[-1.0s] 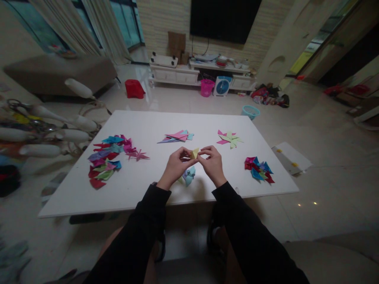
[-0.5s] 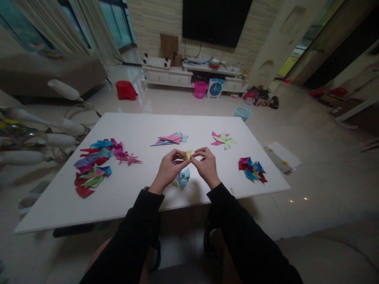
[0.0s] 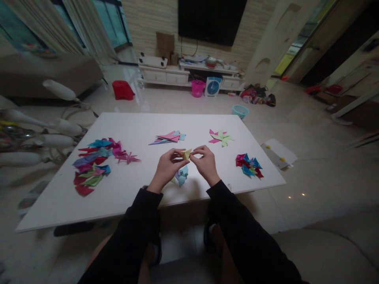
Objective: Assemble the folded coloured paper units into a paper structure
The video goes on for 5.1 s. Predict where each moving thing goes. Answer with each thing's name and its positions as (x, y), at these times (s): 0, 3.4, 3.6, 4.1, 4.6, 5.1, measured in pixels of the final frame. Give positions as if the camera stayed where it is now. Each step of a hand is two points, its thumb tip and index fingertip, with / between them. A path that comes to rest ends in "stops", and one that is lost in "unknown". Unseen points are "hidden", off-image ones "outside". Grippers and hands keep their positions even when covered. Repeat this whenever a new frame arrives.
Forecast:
yellow folded paper unit: (187, 154) (184, 157) (182, 157) (181, 156) (187, 156) (208, 154)
left hand: (190, 162)/(182, 157) (183, 159)/(183, 153) (182, 160)/(182, 152) (180, 159)/(182, 153) (188, 161)/(185, 153) (184, 158)/(183, 154)

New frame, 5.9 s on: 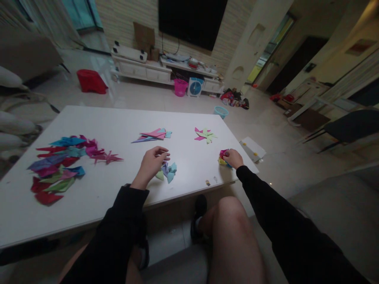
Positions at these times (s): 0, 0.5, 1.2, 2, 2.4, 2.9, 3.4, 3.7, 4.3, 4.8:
pink folded paper unit: hidden hidden hidden hidden (95, 155) (170, 148) (168, 151) (170, 152) (172, 153) (171, 149)
left hand: (168, 153)/(168, 152) (165, 160)/(164, 153) (91, 168)/(78, 168) unknown
right hand: (224, 157)/(224, 156) (155, 169)/(150, 155) (152, 179)/(145, 168) (157, 176)/(151, 169) (160, 171)/(156, 165) (175, 147)/(180, 142) (173, 148)/(174, 149) (174, 150)/(174, 151) (172, 154)/(172, 155) (176, 149)/(176, 152)

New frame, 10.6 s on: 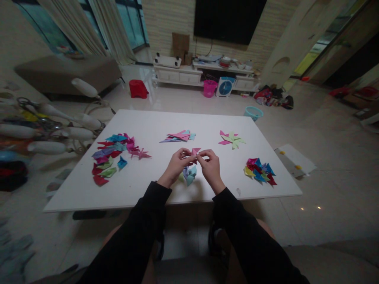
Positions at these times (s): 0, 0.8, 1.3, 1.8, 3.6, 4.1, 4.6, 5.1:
pink folded paper unit: (196, 152) (195, 154) (196, 153) (225, 156) (253, 182) stops
blue folded paper unit: (122, 163) (122, 163) (122, 163) (122, 163) (122, 163) (122, 163) (135, 159) (188, 153)
left hand: (198, 156)/(190, 155) (195, 156)/(189, 156) (193, 153)/(190, 153) (197, 155)/(195, 156) (167, 163)/(172, 164) unknown
right hand: (198, 155)/(197, 157) (196, 155)/(196, 157) (198, 154)/(197, 156) (230, 154)/(229, 156) (164, 183)/(159, 161) (168, 185)/(159, 171) (171, 182)/(164, 172) (190, 163)/(193, 160)

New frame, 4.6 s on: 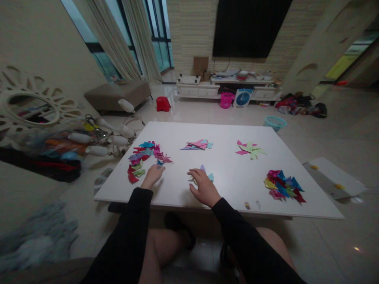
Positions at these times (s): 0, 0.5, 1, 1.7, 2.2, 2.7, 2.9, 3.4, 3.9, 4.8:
blue folded paper unit: (160, 163) (206, 160) (206, 160) (205, 161) stops
left hand: (166, 168)/(165, 170) (203, 169)/(205, 168) (203, 166)/(203, 163) (206, 165)/(203, 163) (202, 163)/(198, 156) (207, 165)/(201, 158) (208, 166)/(202, 158) (206, 166)/(201, 158) stops
right hand: (192, 185)/(186, 175) (209, 168)/(211, 166) (206, 162)/(210, 163) stops

